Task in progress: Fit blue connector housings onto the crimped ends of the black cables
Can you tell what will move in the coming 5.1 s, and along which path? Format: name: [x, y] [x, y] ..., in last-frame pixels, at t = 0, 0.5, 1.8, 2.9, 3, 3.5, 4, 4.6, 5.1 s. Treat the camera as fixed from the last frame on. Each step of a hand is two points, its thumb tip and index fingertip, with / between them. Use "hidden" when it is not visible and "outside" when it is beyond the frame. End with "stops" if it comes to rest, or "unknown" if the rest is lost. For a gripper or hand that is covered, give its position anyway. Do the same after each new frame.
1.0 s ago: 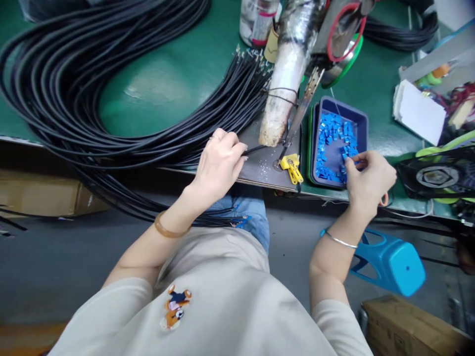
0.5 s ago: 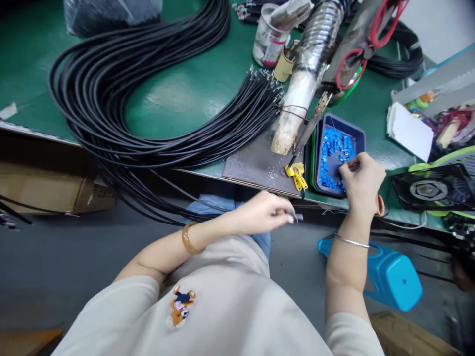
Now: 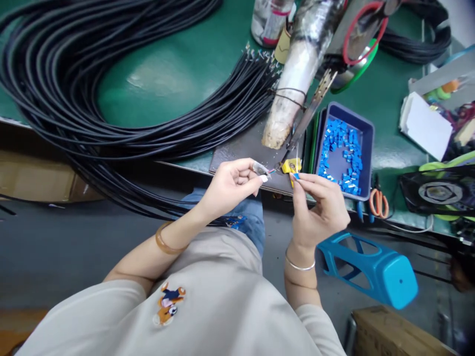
black cable with exposed wire ends: [258, 173] [265, 178] [283, 258] [265, 185] [265, 183] [266, 185] [266, 189] [262, 184] [264, 183]
small blue connector: [296, 176] [288, 178] [336, 188] [278, 179] [277, 178] [278, 177] [279, 176] [277, 179] [292, 183]
thin silver solder wire: [298, 158] [301, 155] [326, 167] [295, 157] [297, 157] [297, 154] [293, 160] [289, 166] hidden
left hand: [269, 180]/[264, 180] [273, 183]/[270, 182] [273, 254]/[268, 266] [282, 190]/[270, 187] [282, 188]/[269, 186] [278, 192]/[272, 187] [278, 196]/[272, 191] [275, 186]/[268, 184] [284, 188]/[269, 189]
right hand: [298, 182]/[298, 183] [290, 186]/[291, 184] [345, 195]/[347, 200] [280, 188]/[278, 187] [278, 189]/[276, 189] [278, 186]/[278, 183] [281, 188]/[279, 189] [277, 190]/[275, 192] [290, 197]/[294, 192]

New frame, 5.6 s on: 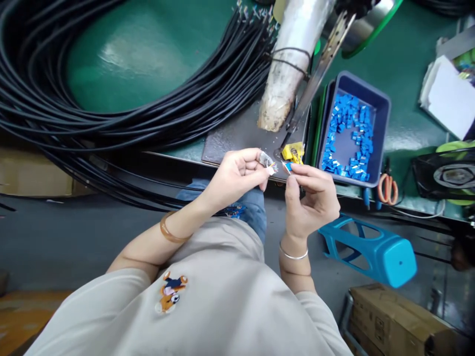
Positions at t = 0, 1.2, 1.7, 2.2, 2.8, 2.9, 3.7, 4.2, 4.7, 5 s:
black cable with exposed wire ends: [264, 168] [250, 194] [259, 178] [266, 163] [265, 153] stops
small blue connector: [288, 167] [297, 174] [285, 180] [282, 162] [282, 154] stops
thin silver solder wire: hidden [299, 174] [301, 164] [298, 142] [300, 136] [300, 135] [302, 136] stops
left hand: [287, 172]/[269, 174] [257, 202]/[252, 200] [278, 186]/[263, 187] [278, 169]/[269, 177] [276, 158]/[265, 165] [277, 154]/[263, 165] [273, 159]/[263, 166] [275, 158]/[269, 166] [272, 161]/[263, 167] [273, 161]/[264, 168]
right hand: [289, 179]/[290, 178] [303, 182]/[304, 182] [281, 189]/[284, 190] [283, 179]/[285, 180] [285, 170]/[283, 177] [285, 169]/[282, 177] [281, 172]/[281, 177] [282, 170]/[281, 171] [281, 172]/[281, 177] [282, 171]/[283, 176]

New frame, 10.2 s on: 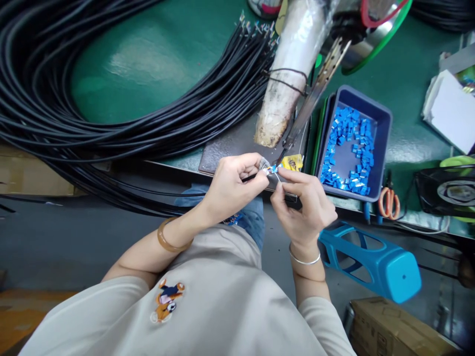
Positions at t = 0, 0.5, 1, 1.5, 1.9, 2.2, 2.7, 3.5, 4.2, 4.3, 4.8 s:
black cable with exposed wire ends: [258, 171] [260, 182] [259, 179] [261, 169] [261, 170] [259, 174] [254, 181] [252, 196] [252, 193] [254, 192] [258, 176]
small blue connector: [275, 169] [277, 184] [274, 179] [279, 172] [278, 172] [276, 175] [277, 183] [279, 198] [273, 192] [274, 190] [277, 175]
thin silver solder wire: [301, 149] [291, 156] [292, 154] [295, 148] [297, 147] [298, 149] [295, 159] [297, 159] stops
left hand: [263, 175]/[257, 183] [271, 186]/[256, 190] [268, 184]/[258, 189] [270, 174]/[261, 179] [269, 174]/[260, 180] [268, 178]/[259, 185] [273, 189]/[256, 193] [262, 203]/[257, 206] [262, 197]/[254, 199] [264, 196]/[258, 199] [271, 178]/[267, 181]
right hand: [278, 184]/[278, 192] [282, 190]/[285, 193] [280, 184]/[279, 183] [279, 181]/[279, 185] [277, 182]/[277, 187] [277, 185]/[276, 190] [276, 187]/[279, 192] [288, 191]/[286, 192] [277, 188]/[273, 191] [278, 186]/[273, 185] [277, 191]/[278, 191]

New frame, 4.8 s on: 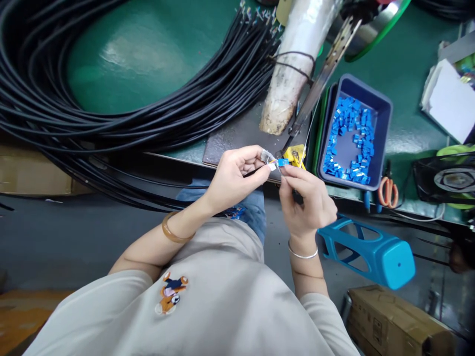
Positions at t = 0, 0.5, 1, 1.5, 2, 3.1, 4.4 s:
thin silver solder wire: [305, 145] [305, 140] [307, 137] [305, 140] [301, 137] [307, 135] [315, 139]
right hand: [283, 180]/[284, 179] [281, 172]/[282, 175] [284, 171]/[285, 176] [281, 173]/[283, 177] [285, 172]/[285, 171] [284, 169]/[285, 172] [285, 174]/[285, 174]

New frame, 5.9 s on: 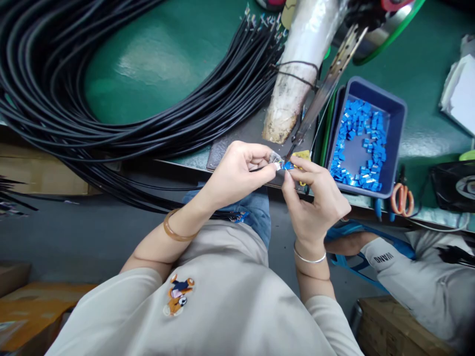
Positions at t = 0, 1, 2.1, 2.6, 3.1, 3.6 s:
black cable with exposed wire ends: [268, 165] [266, 171] [266, 187] [266, 187] [264, 174] [266, 169]
small blue connector: [288, 166] [285, 174] [290, 187] [286, 189] [285, 169] [286, 163]
thin silver solder wire: [315, 141] [313, 146] [305, 160] [308, 157] [310, 147] [313, 144]
left hand: [278, 167]/[275, 177] [276, 175]/[270, 186] [283, 195]/[279, 190] [275, 192]/[277, 197] [277, 179]/[269, 175] [278, 170]/[273, 171]
right hand: [287, 176]/[287, 178] [285, 181]/[286, 183] [300, 186]/[302, 191] [297, 182]/[297, 184] [289, 184]/[290, 183] [288, 178]/[290, 176]

